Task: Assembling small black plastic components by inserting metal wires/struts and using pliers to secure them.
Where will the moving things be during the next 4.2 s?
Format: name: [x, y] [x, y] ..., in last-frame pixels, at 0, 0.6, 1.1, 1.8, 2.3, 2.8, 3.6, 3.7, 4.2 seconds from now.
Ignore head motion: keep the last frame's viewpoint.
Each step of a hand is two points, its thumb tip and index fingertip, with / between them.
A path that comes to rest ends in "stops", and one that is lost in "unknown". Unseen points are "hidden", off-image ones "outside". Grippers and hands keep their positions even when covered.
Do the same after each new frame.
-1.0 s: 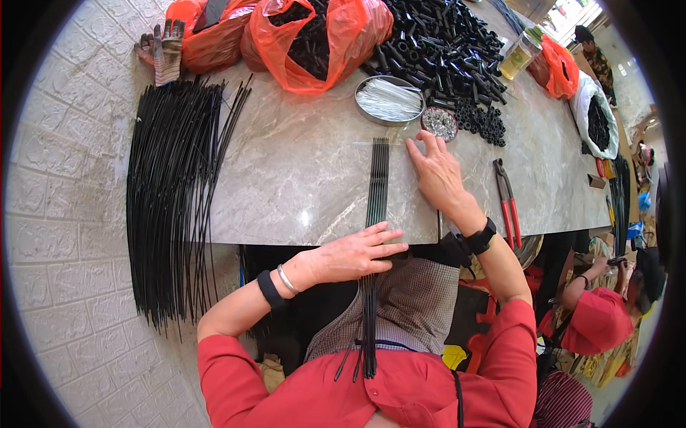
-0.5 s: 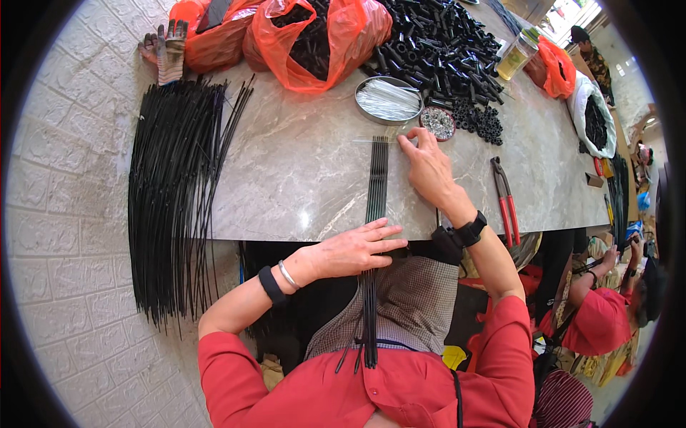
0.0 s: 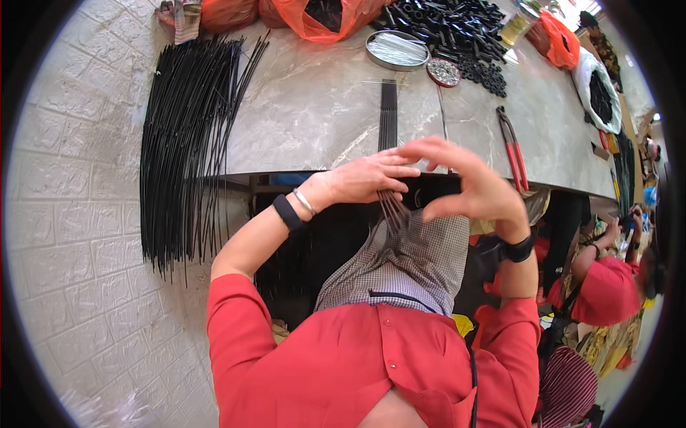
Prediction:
bundle of black metal ribs: [388, 182] [394, 168] [394, 167] [391, 174] [396, 171] [392, 163] [390, 151] stops
thin silver wire: hidden hidden hidden hidden hidden hidden hidden [396, 46] [447, 166]
left hand: [391, 199]/[402, 192] [396, 188]/[411, 175] [395, 191]/[412, 182] [401, 209]/[421, 182] [399, 212]/[412, 199] [401, 209]/[423, 201] [403, 216]/[416, 201] [402, 214]/[417, 200] [400, 191]/[417, 183]
right hand: [422, 210]/[403, 147] [405, 209]/[397, 189] [393, 199]/[393, 180] [400, 219]/[390, 206] [399, 219]/[389, 199] [402, 126]/[389, 109] [401, 55]/[401, 56] [404, 52]/[405, 53] [459, 169]/[458, 161]

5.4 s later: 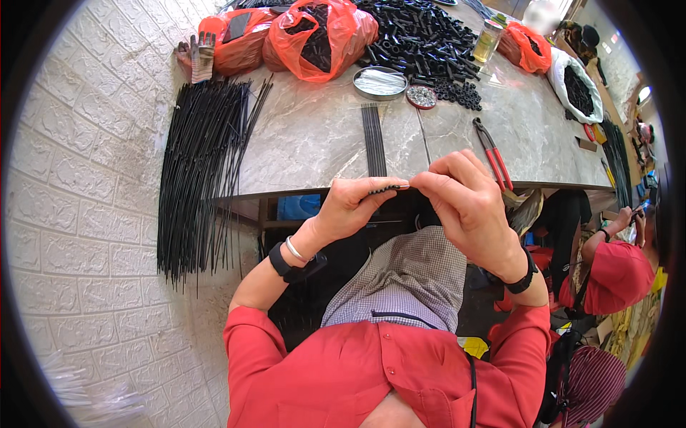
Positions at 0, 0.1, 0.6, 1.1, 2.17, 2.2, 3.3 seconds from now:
bundle of black metal ribs: [377, 167] [377, 168] [378, 168] [376, 167] [378, 152] [380, 151] [418, 243]
thin silver wire: [368, 107] [368, 108] [368, 108] [367, 107] [370, 105] [372, 104] [376, 143]
thin silver wire: [408, 186] [408, 188] [402, 189] [392, 188] [382, 192] [384, 191] [456, 334]
left hand: [390, 195]/[401, 181] [391, 197]/[402, 181] [392, 198]/[403, 181] [390, 196]/[399, 181] [391, 204]/[407, 184] [393, 203]/[409, 182] [416, 234]/[424, 221]
right hand: [432, 195]/[419, 183] [431, 194]/[421, 183] [425, 192]/[416, 182] [415, 188]/[409, 184] [393, 201]/[380, 189] [396, 201]/[383, 190] [390, 209]/[380, 185]

